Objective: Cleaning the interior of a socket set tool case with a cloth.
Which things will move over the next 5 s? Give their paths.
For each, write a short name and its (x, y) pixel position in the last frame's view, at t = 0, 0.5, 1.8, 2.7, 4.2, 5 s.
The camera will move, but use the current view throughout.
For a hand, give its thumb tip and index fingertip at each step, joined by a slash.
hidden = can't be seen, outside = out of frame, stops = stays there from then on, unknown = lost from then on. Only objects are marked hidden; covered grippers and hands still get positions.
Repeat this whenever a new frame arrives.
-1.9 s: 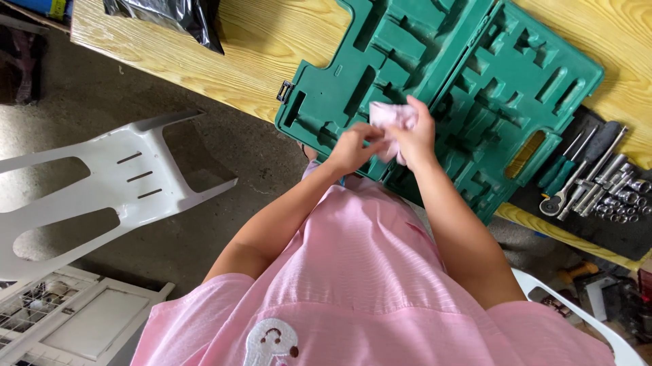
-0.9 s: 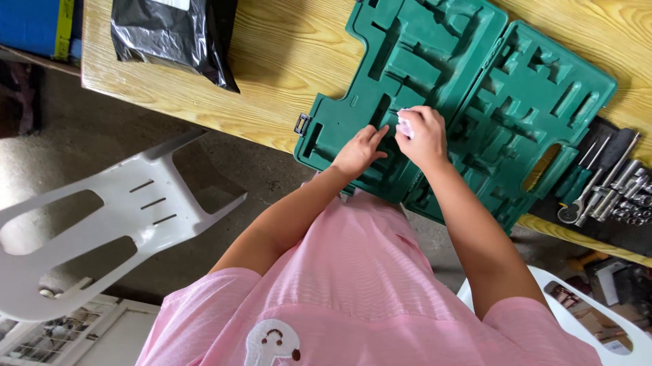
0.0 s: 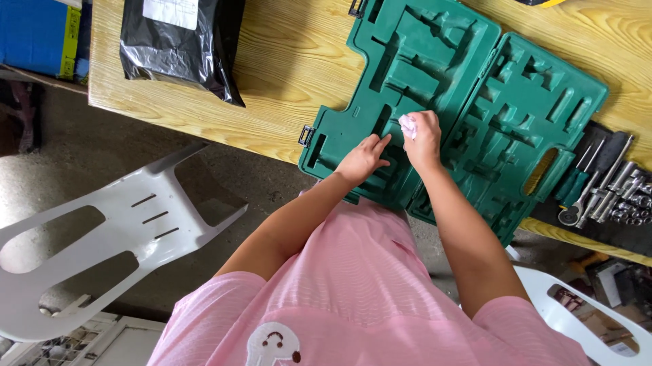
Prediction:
small pale pink cloth: (409, 126) (396, 123) (363, 136) (429, 119) (407, 135) (429, 116)
left hand: (388, 164)/(389, 135) (389, 165)/(390, 135) (357, 159)/(342, 118) (352, 158)/(353, 121) stops
right hand: (404, 126)/(408, 116) (398, 123)/(393, 115) (369, 137)/(366, 130) (402, 121)/(405, 117) (388, 148)/(383, 141) (404, 140)/(402, 138)

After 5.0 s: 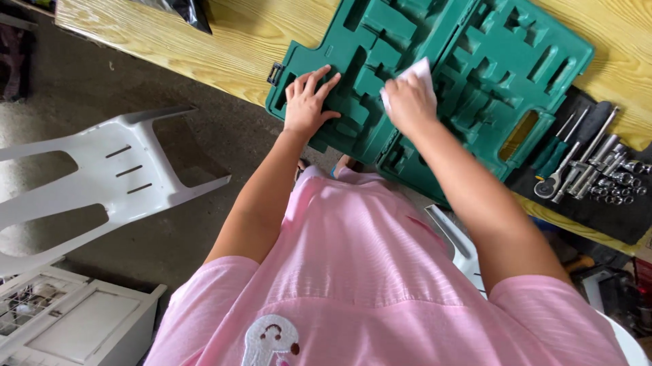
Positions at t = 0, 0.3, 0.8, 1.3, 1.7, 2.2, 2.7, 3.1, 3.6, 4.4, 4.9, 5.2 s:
small pale pink cloth: (416, 81) (383, 125) (381, 122) (383, 113) (397, 102) (393, 100) (413, 75) (414, 71) (402, 76) (382, 88) (386, 87) (403, 83)
left hand: (336, 118)/(338, 75) (334, 118)/(336, 74) (332, 118)/(334, 75) (333, 116)/(334, 73) (334, 116)/(335, 73) (335, 117)/(336, 74) (336, 116)/(338, 75) (336, 115)/(337, 75) (337, 127)/(339, 79) (338, 140)/(354, 95) stops
right hand: (388, 106)/(387, 103) (361, 151)/(363, 152) (364, 150)/(365, 149) (366, 142)/(365, 142) (369, 128)/(372, 130) (384, 126)/(372, 127) (395, 105)/(387, 100) (395, 100)/(387, 96) (392, 84)/(395, 69) (371, 98)/(368, 86) (368, 100)/(367, 84) (383, 94)/(384, 94)

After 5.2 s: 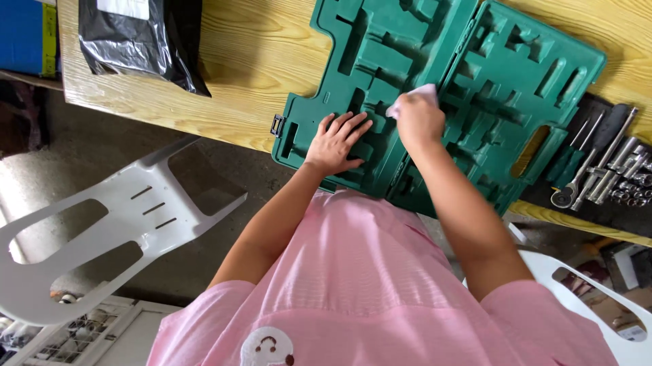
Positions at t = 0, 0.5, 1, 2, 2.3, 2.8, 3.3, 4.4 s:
small pale pink cloth: (419, 98) (402, 137) (417, 107) (401, 137) (416, 113) (410, 113) (401, 145) (395, 88)
left hand: (360, 164)/(370, 121) (367, 150)/(366, 117) (363, 144)/(365, 119) stops
right hand: (400, 111)/(401, 110) (374, 159)/(377, 154) (388, 135)/(389, 126) (379, 151)/(382, 140) (390, 126)/(390, 115) (390, 126)/(396, 120) (379, 160)/(378, 154) (392, 107)/(383, 90)

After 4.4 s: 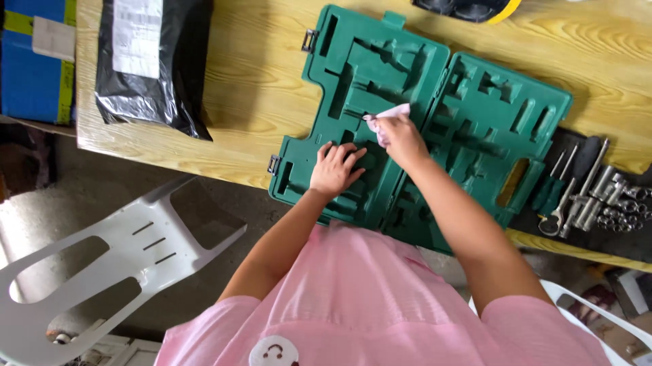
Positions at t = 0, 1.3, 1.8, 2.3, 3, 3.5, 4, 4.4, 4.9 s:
small pale pink cloth: (387, 121) (373, 126) (392, 127) (364, 121) (371, 77) (363, 78) (358, 82) (379, 89) (344, 32)
left hand: (362, 172)/(364, 150) (363, 174)/(365, 152) (365, 173)/(366, 151) (365, 173)/(367, 151) (366, 174)/(368, 152) (365, 171)/(367, 149) (365, 171)/(366, 148) (362, 171)/(364, 149) (341, 109)/(325, 81)
right hand: (385, 138)/(376, 123) (378, 122)/(378, 114) (395, 124)/(395, 118) (365, 123)/(361, 111) (351, 93)/(350, 92) (350, 102)/(347, 98) (349, 104)/(344, 101) (386, 96)/(382, 82) (332, 43)/(327, 29)

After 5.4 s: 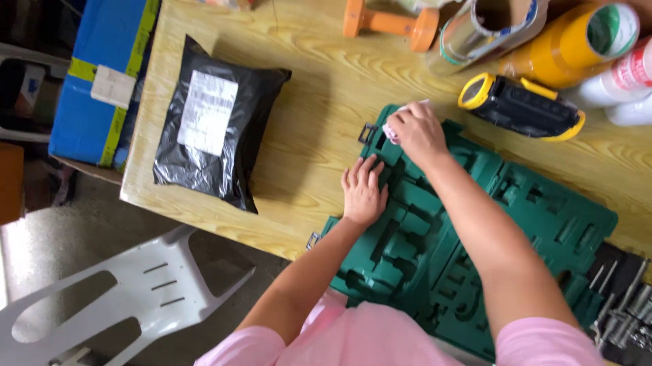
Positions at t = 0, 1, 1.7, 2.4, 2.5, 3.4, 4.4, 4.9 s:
small pale pink cloth: (398, 122) (441, 160) (442, 160) (437, 160) (437, 158) (432, 161) (453, 173) (450, 170)
right hand: (391, 133)/(390, 128) (441, 163)/(437, 156) (442, 158)/(445, 157) (440, 164)/(443, 160) (435, 161)/(438, 156) (435, 172)/(436, 165) (451, 173)/(460, 167) (454, 170)/(460, 169)

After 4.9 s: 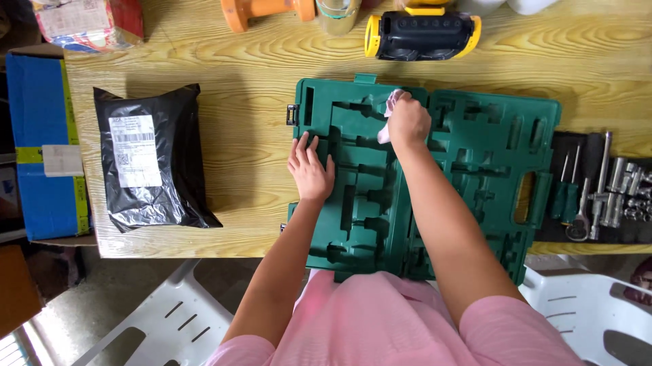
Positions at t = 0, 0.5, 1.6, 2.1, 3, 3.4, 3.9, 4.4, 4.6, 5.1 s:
small pale pink cloth: (391, 112) (391, 146) (381, 151) (363, 151) (387, 153) (395, 145) (378, 177) (390, 117) (380, 182) (365, 181)
right hand: (395, 111)/(401, 107) (393, 140)/(405, 132) (385, 155)/(386, 151) (368, 145)/(369, 142) (398, 178)/(395, 158) (397, 152)/(391, 145) (373, 188)/(386, 172) (391, 124)/(398, 120) (380, 181)/(387, 176) (369, 182)/(368, 173)

